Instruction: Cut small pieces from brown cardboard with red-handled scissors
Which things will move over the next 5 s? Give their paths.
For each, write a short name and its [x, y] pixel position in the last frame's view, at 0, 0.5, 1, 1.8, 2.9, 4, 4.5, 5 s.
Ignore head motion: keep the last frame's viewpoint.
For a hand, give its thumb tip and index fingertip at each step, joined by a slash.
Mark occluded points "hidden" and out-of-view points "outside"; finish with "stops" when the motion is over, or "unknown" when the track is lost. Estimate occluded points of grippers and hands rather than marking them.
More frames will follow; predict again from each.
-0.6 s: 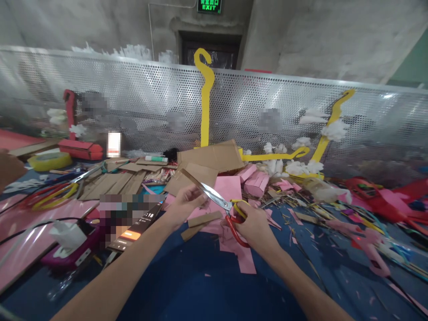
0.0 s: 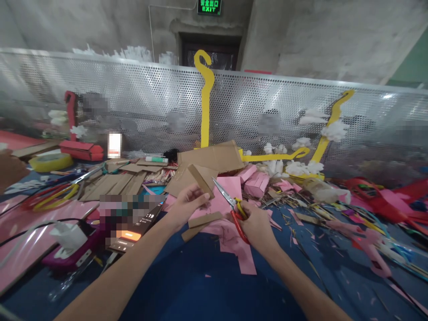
taped brown cardboard strip: [201, 181] [200, 180] [207, 183] [213, 190] [196, 182] stops
left hand: [210, 195]/[211, 192] [207, 193]/[205, 194] [209, 197]/[208, 198] [205, 190]/[206, 192] [201, 184]/[198, 191] [213, 199]/[213, 197] stops
right hand: [232, 214]/[240, 217] [229, 211]/[236, 211] [228, 209]/[235, 206] [232, 206]/[238, 206] [228, 212]/[234, 210] [224, 218]/[231, 209] [226, 219]/[234, 215] [227, 220]/[236, 217]

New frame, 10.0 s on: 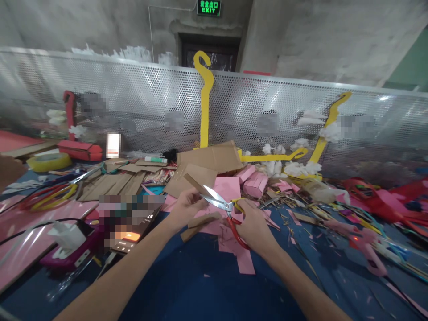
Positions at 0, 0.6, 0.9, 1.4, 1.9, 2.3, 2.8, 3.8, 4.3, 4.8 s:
scissors with red and yellow handles: [229, 208] [229, 208] [230, 208] [231, 209] [235, 204] [233, 205] [235, 204] [249, 194] [252, 195] [252, 197]
taped brown cardboard strip: [198, 186] [199, 188] [199, 187] [200, 188] [204, 187] [201, 187] [201, 186] [210, 198] [206, 202] [207, 204]
right hand: [230, 215]/[238, 215] [235, 215]/[239, 217] [236, 215]/[239, 217] [237, 215]/[239, 220] [232, 210]/[237, 210] [228, 212]/[236, 213] [228, 210]/[236, 211] [241, 203]/[251, 201] [249, 200]/[256, 194] [251, 203]/[255, 195]

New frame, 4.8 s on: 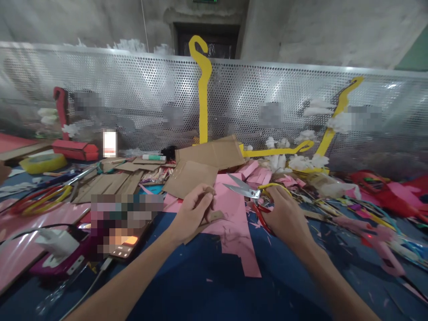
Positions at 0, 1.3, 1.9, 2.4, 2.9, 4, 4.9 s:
scissors with red and yellow handles: [255, 195] [255, 194] [246, 205] [249, 207] [243, 211] [242, 212] [249, 208]
taped brown cardboard strip: [208, 205] hidden [206, 204] [197, 203] [197, 206] [202, 205] [204, 211]
right hand: [255, 202]/[259, 193] [245, 198]/[250, 196] [243, 212]/[248, 204] [243, 212]/[251, 209] [241, 218]/[244, 208] [240, 218]/[243, 209] [240, 215]/[250, 215]

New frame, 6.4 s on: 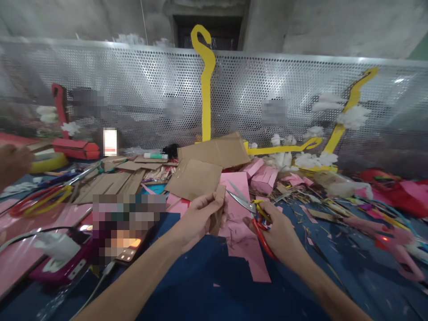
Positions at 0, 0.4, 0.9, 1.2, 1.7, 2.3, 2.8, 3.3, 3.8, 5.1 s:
scissors with red and yellow handles: [254, 210] [254, 209] [253, 209] [253, 210] [250, 211] [256, 206] [256, 207] [253, 209] [255, 207] [269, 205]
taped brown cardboard strip: [217, 210] [213, 209] [215, 207] [217, 205] [217, 200] [218, 191] [219, 192] [222, 198] hidden [212, 206]
left hand: [224, 198]/[224, 206] [217, 201]/[217, 202] [222, 203]/[217, 203] [225, 198]/[220, 203] [222, 196]/[222, 193] [220, 193]/[221, 201] [219, 194]/[217, 203] [223, 198]/[220, 202] [223, 208]/[229, 203] [220, 218]/[207, 212]
right hand: [246, 218]/[255, 216] [246, 218]/[255, 216] [246, 218]/[255, 216] [247, 218]/[255, 216] [248, 219]/[251, 210] [251, 214]/[257, 210] [250, 215]/[257, 214] [247, 218]/[255, 216] [248, 216]/[254, 211] [257, 207]/[257, 202]

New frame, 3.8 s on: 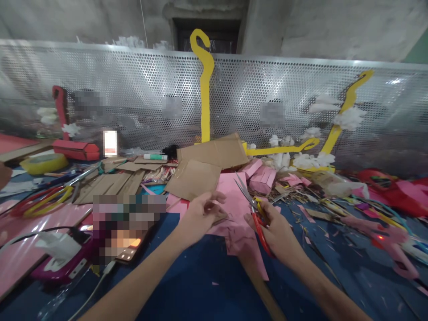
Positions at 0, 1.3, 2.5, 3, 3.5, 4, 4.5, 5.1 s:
scissors with red and yellow handles: [253, 207] [267, 204] [266, 206] [269, 204] [272, 201] [275, 200] [267, 203] [255, 205]
taped brown cardboard strip: hidden [211, 206] [207, 214] [212, 206] [200, 181] [205, 185] [214, 190] [217, 199]
brown cardboard strip: [213, 218] [213, 218] [213, 224] [216, 213] [206, 189] [224, 208] [218, 229] [218, 229]
brown cardboard strip: [199, 235] [199, 235] [199, 235] [203, 228] [207, 222] [211, 217] [227, 235] [227, 235]
left hand: [222, 207]/[228, 203] [219, 218]/[206, 212] [201, 221]/[207, 213] [202, 213]/[206, 210] [206, 200]/[210, 198] [214, 196]/[218, 205] [220, 200]/[224, 205] [227, 204]/[225, 208]
right hand: [247, 215]/[252, 211] [255, 207]/[256, 201] [254, 206]/[255, 202] [255, 205]/[257, 202] [258, 204]/[261, 203] [261, 202]/[264, 199] [254, 208]/[259, 205] [248, 216]/[258, 216]

